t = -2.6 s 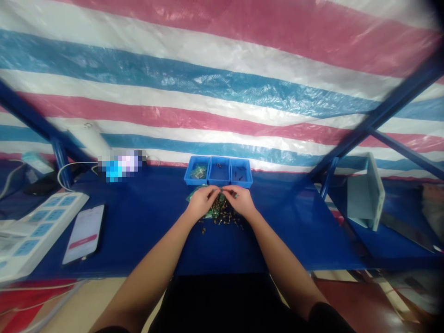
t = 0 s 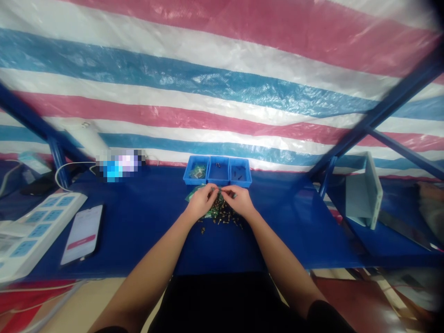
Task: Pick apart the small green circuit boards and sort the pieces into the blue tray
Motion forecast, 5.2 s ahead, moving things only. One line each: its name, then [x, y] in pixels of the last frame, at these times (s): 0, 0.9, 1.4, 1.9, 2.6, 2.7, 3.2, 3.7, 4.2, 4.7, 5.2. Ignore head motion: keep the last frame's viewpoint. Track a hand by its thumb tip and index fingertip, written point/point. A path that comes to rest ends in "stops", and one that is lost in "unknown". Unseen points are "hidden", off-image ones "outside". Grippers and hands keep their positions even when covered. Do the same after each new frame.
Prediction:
right hand: [224, 194]/[222, 190] [226, 193]/[222, 190] [226, 193]/[222, 190] [226, 192]/[222, 190] [226, 193]/[223, 190] [226, 193]/[222, 190] [225, 193]/[222, 190] [226, 193]/[222, 190] [225, 193]/[222, 189] [233, 185]/[233, 181] [246, 176]/[246, 171]

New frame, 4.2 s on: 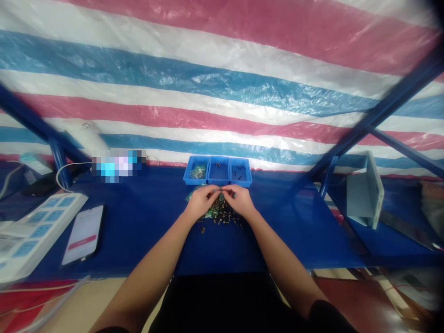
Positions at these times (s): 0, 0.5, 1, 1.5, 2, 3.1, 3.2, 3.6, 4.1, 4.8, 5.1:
right hand: [225, 193]/[222, 189] [232, 185]/[233, 181] [245, 176]/[245, 171] [232, 192]/[230, 188] [234, 191]/[231, 191] [226, 190]/[223, 188] stops

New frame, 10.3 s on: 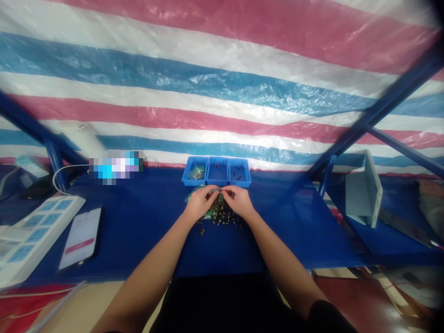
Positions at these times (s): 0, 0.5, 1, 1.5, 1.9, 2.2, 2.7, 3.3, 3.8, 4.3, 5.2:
right hand: [225, 193]/[222, 191] [224, 194]/[221, 191] [225, 193]/[223, 190] [237, 181]/[236, 175] [228, 198]/[225, 197] [229, 197]/[227, 199] [228, 198]/[228, 199] [227, 200]/[226, 201] [226, 199]/[225, 199] [225, 196]/[225, 196] [224, 194]/[224, 193]

